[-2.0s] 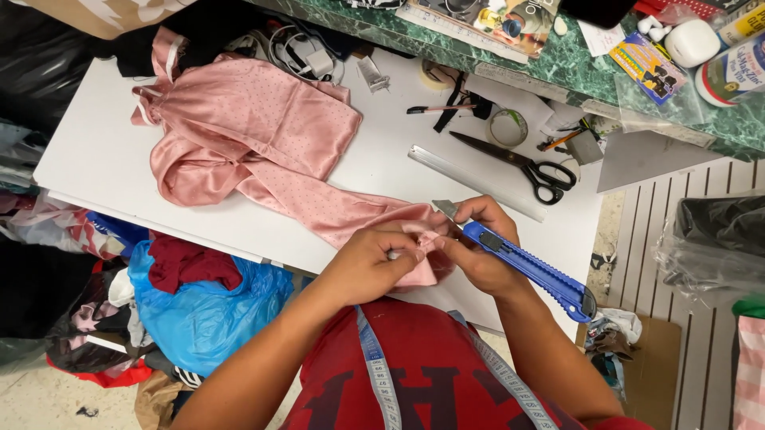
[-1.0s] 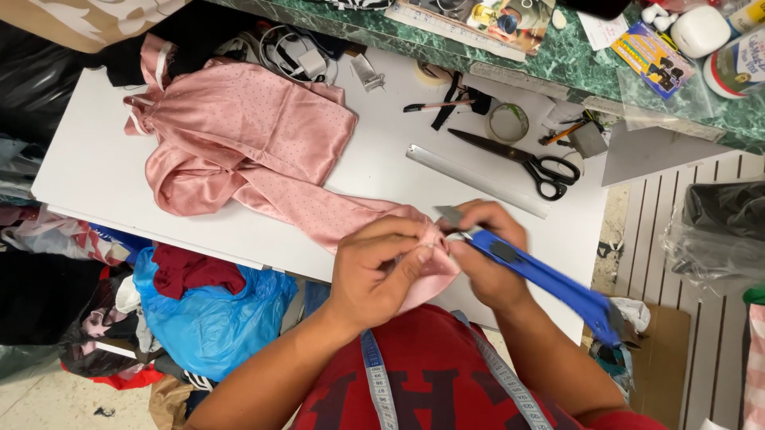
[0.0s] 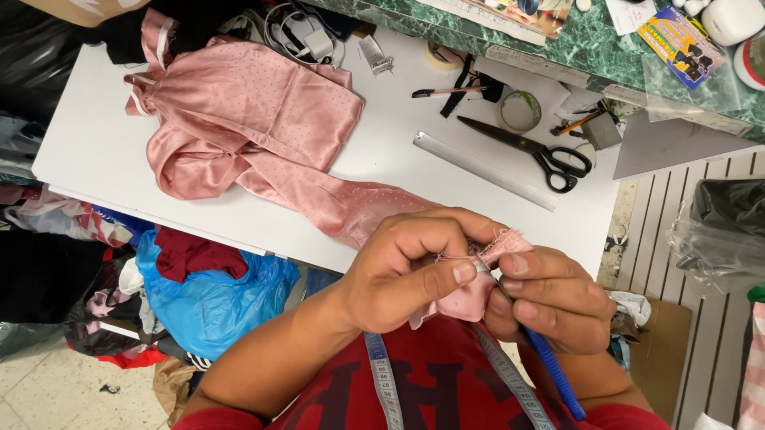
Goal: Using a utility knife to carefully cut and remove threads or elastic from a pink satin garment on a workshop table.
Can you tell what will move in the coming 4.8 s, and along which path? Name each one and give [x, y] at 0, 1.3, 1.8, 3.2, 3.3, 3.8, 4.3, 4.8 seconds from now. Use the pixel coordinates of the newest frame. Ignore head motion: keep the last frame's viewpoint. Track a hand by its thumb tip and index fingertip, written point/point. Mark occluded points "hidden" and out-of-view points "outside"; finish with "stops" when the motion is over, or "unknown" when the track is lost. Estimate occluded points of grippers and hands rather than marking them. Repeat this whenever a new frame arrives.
blue utility knife: [544, 349] [564, 341] [586, 367] [589, 320] [554, 271] [501, 270] [508, 273] [518, 276]
left hand: [470, 266]/[460, 285] [460, 282]/[444, 297] [448, 296]/[435, 306] [441, 290]/[422, 280] [446, 264]/[422, 264] [424, 229]/[395, 251] [424, 241]/[403, 259] [422, 245]/[409, 261]
right hand: [497, 292]/[522, 306] [515, 294]/[539, 302] [551, 331]/[569, 346] [571, 291]/[591, 257] [491, 232]/[517, 195] [439, 211]/[461, 215] [443, 208]/[473, 215] [453, 206]/[484, 218]

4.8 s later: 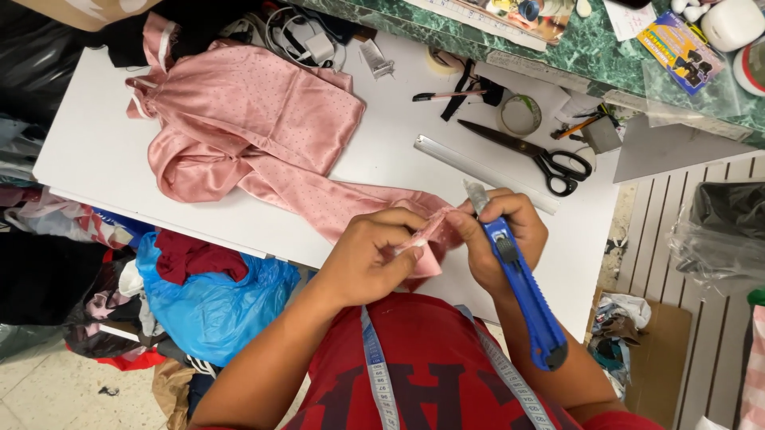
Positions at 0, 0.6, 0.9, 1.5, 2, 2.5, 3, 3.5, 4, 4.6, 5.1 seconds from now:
blue utility knife: [520, 282] [530, 277] [573, 311] [548, 360] [552, 370] [597, 379] [568, 369] [571, 369] [582, 388] [602, 383] [569, 371]
left hand: [425, 251]/[412, 266] [451, 266]/[446, 272] [444, 248]/[446, 259] [465, 290]/[451, 306] [474, 298]/[452, 316] [490, 310]/[489, 321] [489, 296]/[483, 308] [488, 302]/[468, 316] [486, 319]/[461, 327] [483, 324]/[463, 341] [468, 318]/[466, 328]
right hand: [455, 212]/[486, 223] [440, 219]/[467, 222] [497, 263]/[506, 249] [497, 316]/[520, 318] [508, 323]/[530, 333] [572, 339]/[593, 331] [520, 310]/[548, 318] [523, 312]/[543, 321] [540, 334]/[570, 349] [556, 337]/[583, 341] [522, 321]/[544, 330]

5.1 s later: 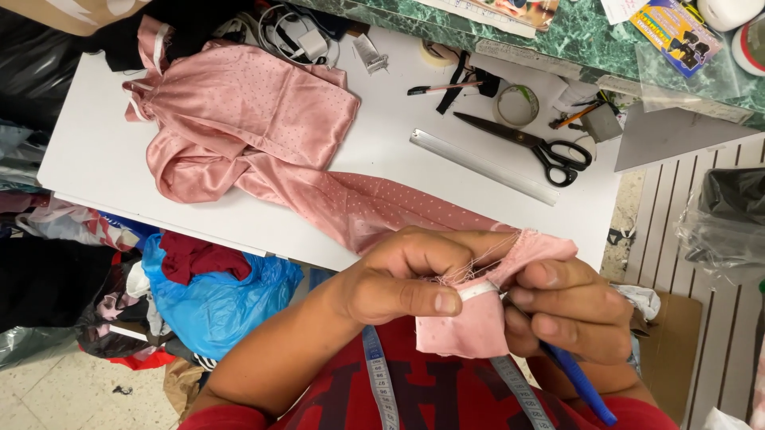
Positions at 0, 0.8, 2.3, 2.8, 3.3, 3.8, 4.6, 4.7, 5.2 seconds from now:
blue utility knife: [562, 360] [591, 285] [567, 357] [568, 356] [583, 365] [593, 365] [608, 363] [586, 358] [569, 362]
left hand: [451, 306]/[452, 316] [461, 268]/[417, 258] [465, 253]/[451, 277] [477, 270]/[480, 295] [487, 293]/[457, 314] [495, 288]/[466, 311] [486, 296]/[454, 307] [480, 292]/[448, 303] [475, 306]/[434, 304]
right hand: [515, 310]/[536, 318] [527, 251]/[519, 207] [521, 308]/[546, 300] [508, 305]/[536, 309] [537, 323]/[551, 324] [547, 320]/[568, 328] [591, 357]/[604, 339] [549, 331]/[573, 330] [516, 314]/[545, 322]

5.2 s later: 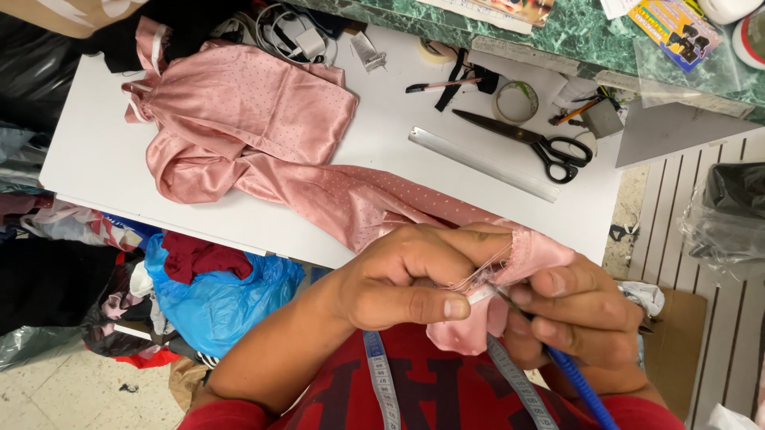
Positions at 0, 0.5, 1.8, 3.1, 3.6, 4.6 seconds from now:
pink satin garment: [269, 141] [269, 144] [272, 145] [242, 147] [224, 136] [180, 138]
blue utility knife: [564, 364] [581, 374] [508, 251] [453, 283] [476, 283] [420, 352]
left hand: [465, 310]/[426, 307] [442, 319]/[460, 339] [423, 247]/[409, 253] [367, 244]/[362, 263] [352, 224]/[361, 254] [320, 243]/[362, 270]
right hand: [511, 315]/[540, 324] [533, 326]/[563, 340] [434, 215]/[459, 213] [402, 219]/[424, 224] [397, 220]/[423, 226] [395, 282]/[410, 289]

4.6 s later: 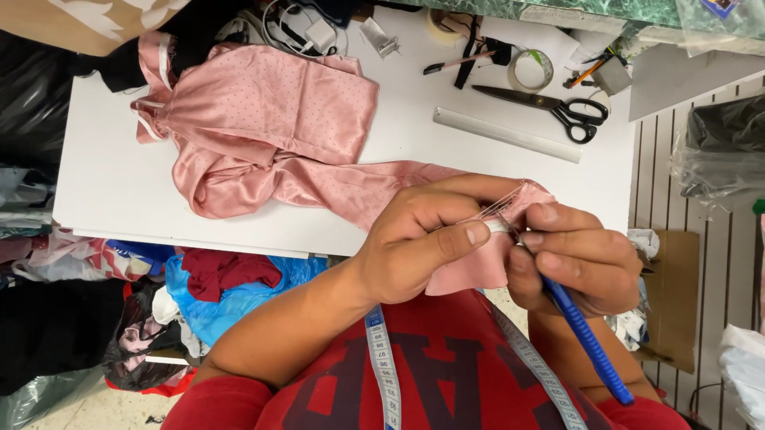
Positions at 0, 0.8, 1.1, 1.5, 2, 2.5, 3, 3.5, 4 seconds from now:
pink satin garment: [294, 146] [297, 144] [302, 142] [312, 137] [304, 144] [300, 147] [291, 152] [293, 151] [306, 138]
blue utility knife: [571, 313] [614, 325] [591, 320] [615, 319] [618, 325] [544, 229] [520, 227] [535, 236] [545, 227]
left hand: [483, 226]/[511, 246] [502, 252]/[506, 276] [510, 249]/[494, 276] [506, 267]/[513, 291] [500, 286]/[518, 309] [455, 211]/[441, 221] [456, 205]/[447, 205] [437, 212]/[433, 229] [473, 209]/[461, 231]
right hand: [519, 254]/[547, 258] [575, 283]/[605, 285] [552, 260]/[573, 268] [584, 280]/[609, 284] [566, 279]/[583, 281] [464, 189]/[486, 187] [442, 171]/[470, 169] [459, 174]/[486, 173] [475, 166]/[502, 168]

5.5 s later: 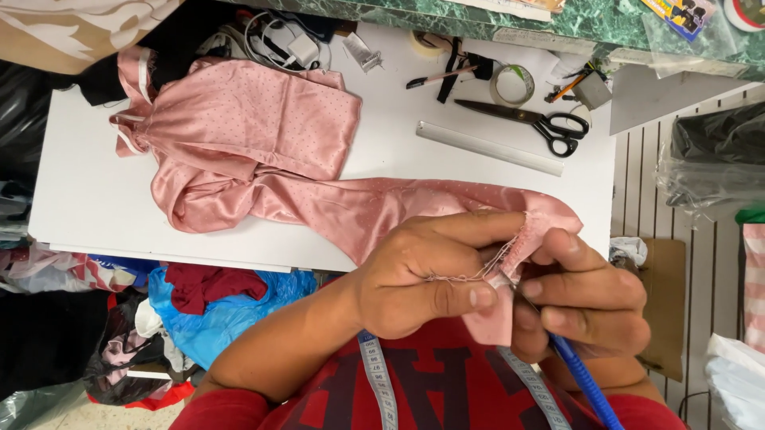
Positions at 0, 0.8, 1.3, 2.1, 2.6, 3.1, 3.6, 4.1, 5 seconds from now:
blue utility knife: [574, 363] [581, 358] [589, 375] [587, 266] [506, 234] [501, 247] [490, 249] [488, 244] [547, 329]
left hand: [488, 291]/[479, 303] [473, 299]/[480, 308] [480, 324]/[518, 322] [460, 260]/[446, 273] [369, 204]/[365, 181] [428, 219]/[406, 196] [431, 227]/[422, 240] [440, 227]/[430, 248] [444, 247]/[462, 261]
right hand: [529, 311]/[547, 314] [535, 314]/[544, 314] [541, 326]/[559, 327] [533, 234]/[532, 181] [445, 180]/[465, 179] [448, 186]/[466, 190] [445, 188]/[463, 195] [446, 174]/[465, 185] [480, 270]/[509, 267]

